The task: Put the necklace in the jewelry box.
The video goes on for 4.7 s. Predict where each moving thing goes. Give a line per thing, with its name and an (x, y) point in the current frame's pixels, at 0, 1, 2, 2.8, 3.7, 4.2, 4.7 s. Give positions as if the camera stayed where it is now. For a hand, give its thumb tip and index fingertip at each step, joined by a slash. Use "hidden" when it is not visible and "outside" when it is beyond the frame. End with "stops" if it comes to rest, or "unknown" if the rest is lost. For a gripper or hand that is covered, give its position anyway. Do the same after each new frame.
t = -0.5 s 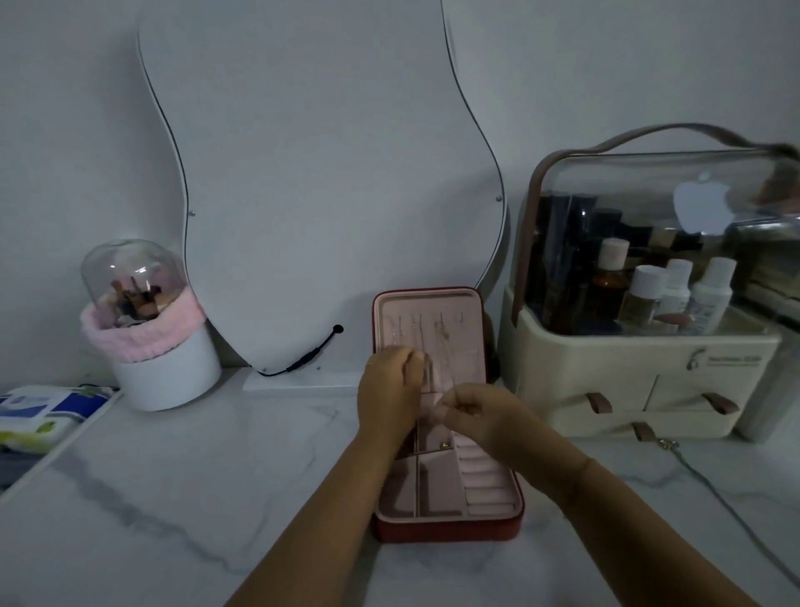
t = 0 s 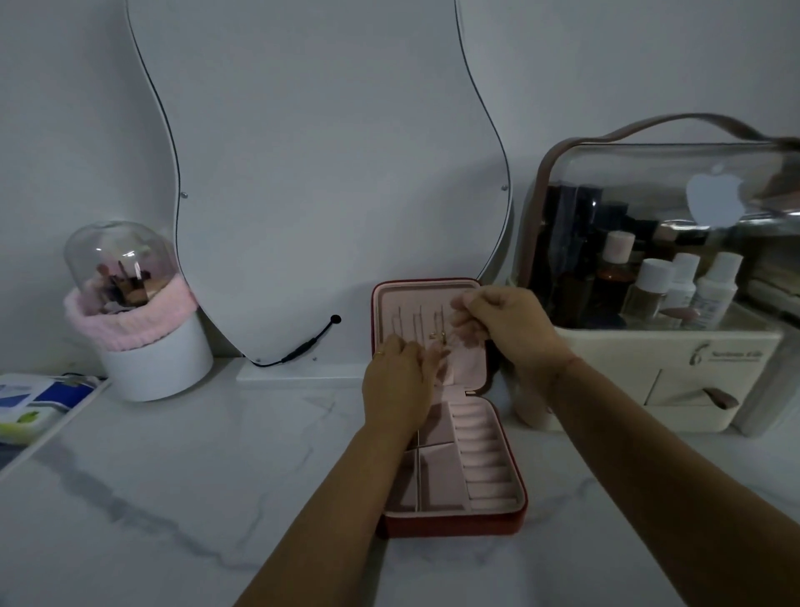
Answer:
silver necklace with round pendant: (751, 521) (781, 557) outside (479, 391) (460, 400) (466, 355) (462, 348)
left hand: (431, 338)/(422, 361) (479, 371)/(466, 395) (650, 380)/(665, 408) (462, 295)/(462, 302) (447, 312)/(446, 324) (444, 336)/(441, 343) (440, 333)/(441, 362)
right hand: (469, 295)/(453, 305) (698, 466)/(702, 466) (698, 391)/(697, 411) (482, 292)/(481, 297) (469, 308)/(473, 322) (459, 408)/(458, 438) (478, 308)/(461, 309)

